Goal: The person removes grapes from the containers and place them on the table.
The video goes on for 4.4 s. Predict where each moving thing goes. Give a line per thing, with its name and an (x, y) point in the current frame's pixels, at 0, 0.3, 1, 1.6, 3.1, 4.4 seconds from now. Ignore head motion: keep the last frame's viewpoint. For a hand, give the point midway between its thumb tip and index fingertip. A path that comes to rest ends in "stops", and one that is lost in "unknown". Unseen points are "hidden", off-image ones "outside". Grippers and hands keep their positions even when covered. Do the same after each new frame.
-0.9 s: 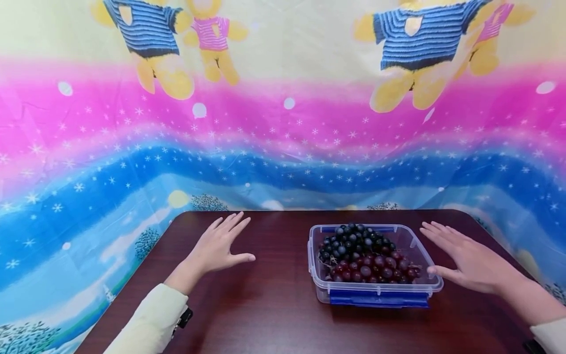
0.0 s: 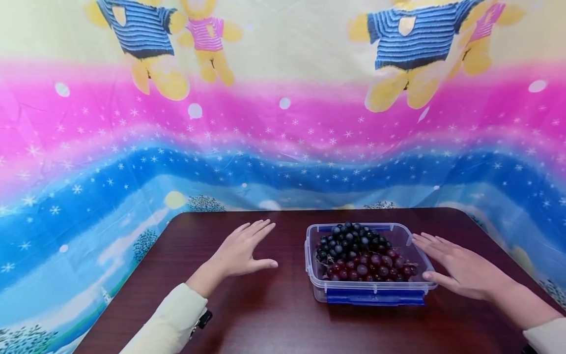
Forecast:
left hand: (278, 244) (291, 245) (320, 241) (345, 238) (360, 240) (359, 240)

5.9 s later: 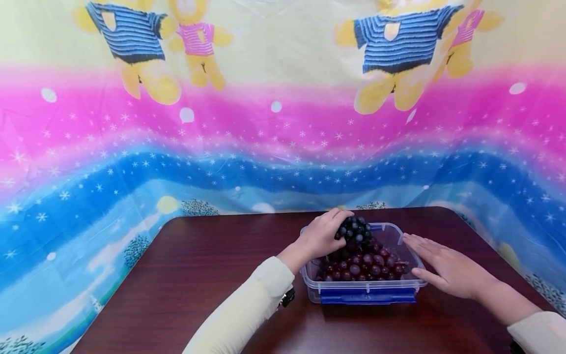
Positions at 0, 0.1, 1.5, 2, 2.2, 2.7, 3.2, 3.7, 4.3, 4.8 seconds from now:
blue-black grape bunch: (348, 234) (348, 233) (346, 221) (338, 218) (332, 216) (315, 208) (293, 204) (280, 207) (277, 211) (278, 216)
left hand: (353, 226) (353, 225) (350, 213) (342, 207) (337, 205) (320, 198) (297, 194) (283, 197) (280, 201) (280, 205)

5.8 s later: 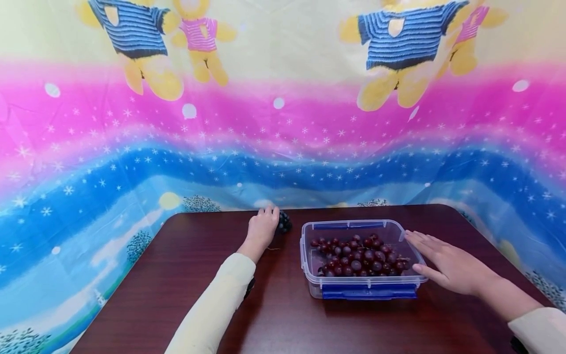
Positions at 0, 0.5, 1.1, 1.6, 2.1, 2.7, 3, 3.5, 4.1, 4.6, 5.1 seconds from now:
left hand: (277, 216) (278, 218) (279, 219) (281, 219) (281, 221) (280, 221) (281, 219) (287, 213) (307, 211) (336, 220) (367, 239)

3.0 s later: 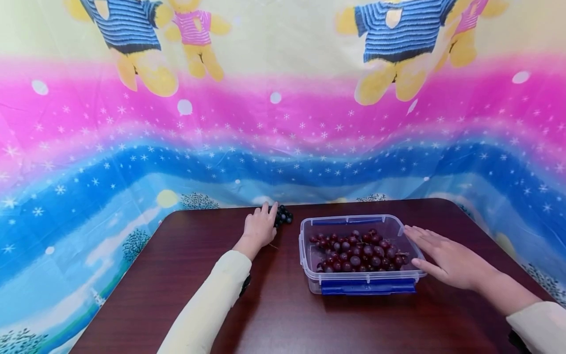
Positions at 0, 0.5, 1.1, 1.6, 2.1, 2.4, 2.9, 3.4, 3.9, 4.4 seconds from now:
left hand: (279, 215) (286, 209) (305, 208) (334, 216) (365, 235) (376, 246) (384, 255) stops

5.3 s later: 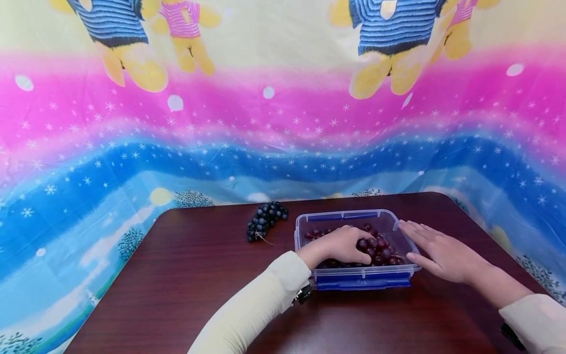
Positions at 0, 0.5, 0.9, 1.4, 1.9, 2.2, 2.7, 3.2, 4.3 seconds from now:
red grape bunch: (364, 252) (363, 249) (363, 242) (359, 226) (355, 214) (354, 207) (350, 194) (330, 181) (251, 181)
left hand: (378, 252) (377, 247) (372, 239) (366, 222) (361, 209) (359, 202) (355, 189) (335, 175) (254, 174)

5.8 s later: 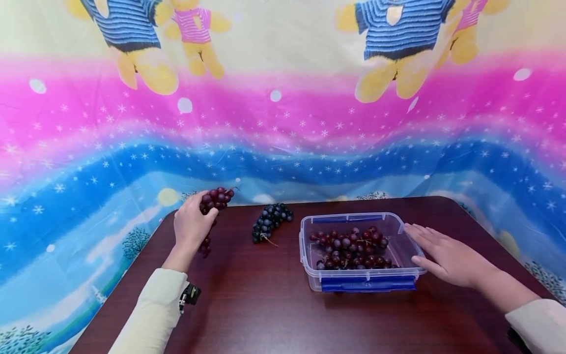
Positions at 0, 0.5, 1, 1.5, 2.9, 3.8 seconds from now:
red grape bunch: (210, 208) (213, 213) (219, 214) (226, 214) (234, 217) (234, 218)
left hand: (213, 200) (215, 205) (222, 207) (229, 209) (236, 213) (235, 214)

